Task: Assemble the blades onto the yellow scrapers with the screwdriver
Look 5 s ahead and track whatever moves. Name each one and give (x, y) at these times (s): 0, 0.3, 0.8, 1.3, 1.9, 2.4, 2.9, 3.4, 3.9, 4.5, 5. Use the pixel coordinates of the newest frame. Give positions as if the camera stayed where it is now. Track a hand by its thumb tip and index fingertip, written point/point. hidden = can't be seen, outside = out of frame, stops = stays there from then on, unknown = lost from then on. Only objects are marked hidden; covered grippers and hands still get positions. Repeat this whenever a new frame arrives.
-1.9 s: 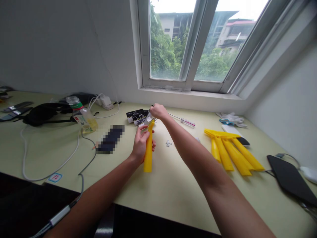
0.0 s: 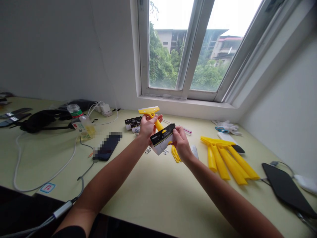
yellow scraper: (157, 122) (156, 121) (158, 120) (172, 141) (177, 150) (161, 124) (173, 127) (170, 127) (172, 126) stops
clear-handled screwdriver: (183, 129) (183, 129) (183, 129) hidden hidden (177, 126) (189, 113) (190, 112) (183, 117) (180, 123) (166, 131)
black and white card sleeve: (162, 139) (161, 138) (165, 132) (168, 133) (173, 128) (148, 117) (161, 123) (165, 118) stops
left hand: (158, 115)/(153, 113) (158, 114)/(153, 112) (160, 112)/(155, 113) (170, 121)/(169, 122) (172, 128)/(170, 127) (149, 116)/(147, 113) (165, 126)/(164, 123) (163, 121)/(162, 118) (169, 124)/(166, 121) (191, 145)/(196, 137) unknown
right hand: (173, 129)/(173, 131) (168, 131)/(170, 133) (171, 132)/(171, 127) (175, 130)/(179, 127) (179, 127)/(185, 120) (179, 128)/(179, 124) (189, 117)/(190, 118) (191, 119)/(190, 121) (185, 124)/(185, 126) (184, 129)/(184, 132) (170, 135)/(173, 139)

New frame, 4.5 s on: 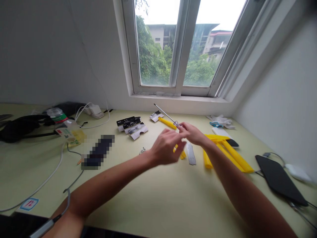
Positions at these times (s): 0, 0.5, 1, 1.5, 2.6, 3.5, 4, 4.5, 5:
clear-handled screwdriver: (172, 121) (160, 130) stops
yellow scraper: (214, 157) (214, 157) (214, 157) (216, 159) (136, 161) (139, 158) (142, 160) (145, 175) (146, 171)
metal scraper blade: hidden hidden hidden hidden hidden (192, 154) (195, 150) (174, 139) (174, 138)
right hand: (178, 127)/(179, 130) (164, 133)/(167, 138) (166, 130)/(168, 129) (209, 145)/(214, 148) (177, 144)/(178, 144) (191, 152)/(197, 153) (193, 149)/(198, 150) (171, 138)/(169, 138) (172, 138)/(169, 133)

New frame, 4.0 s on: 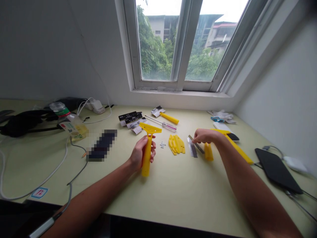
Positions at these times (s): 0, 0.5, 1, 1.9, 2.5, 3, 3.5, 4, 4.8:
yellow scraper: (148, 151) (151, 164) (152, 160) (155, 169) (151, 176) (140, 161) (137, 162) (137, 166) (129, 155)
metal scraper blade: (196, 144) (177, 133) (177, 132) (166, 140) (159, 146) (150, 135) (148, 136) (150, 137) (136, 127)
left hand: (149, 138)/(154, 138) (162, 151)/(160, 148) (159, 148)/(163, 151) (163, 153)/(164, 156) (162, 149)/(162, 151) (151, 134)/(149, 140) (149, 134)/(147, 141) (151, 137)/(149, 145) (137, 126)/(136, 134)
right hand: (194, 143)/(199, 144) (174, 132)/(172, 132) (175, 131)/(171, 127) (164, 138)/(165, 140) (159, 143)/(159, 147) (162, 136)/(161, 140) (160, 137)/(157, 139) (154, 140)/(154, 141) (148, 142)/(145, 143)

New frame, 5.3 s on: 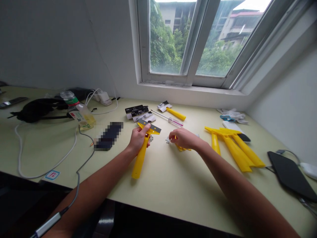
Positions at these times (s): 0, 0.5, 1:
metal scraper blade: (150, 126) (152, 128) (155, 130)
right hand: (173, 140)/(171, 141) (188, 131)/(189, 130) (189, 132)/(188, 131)

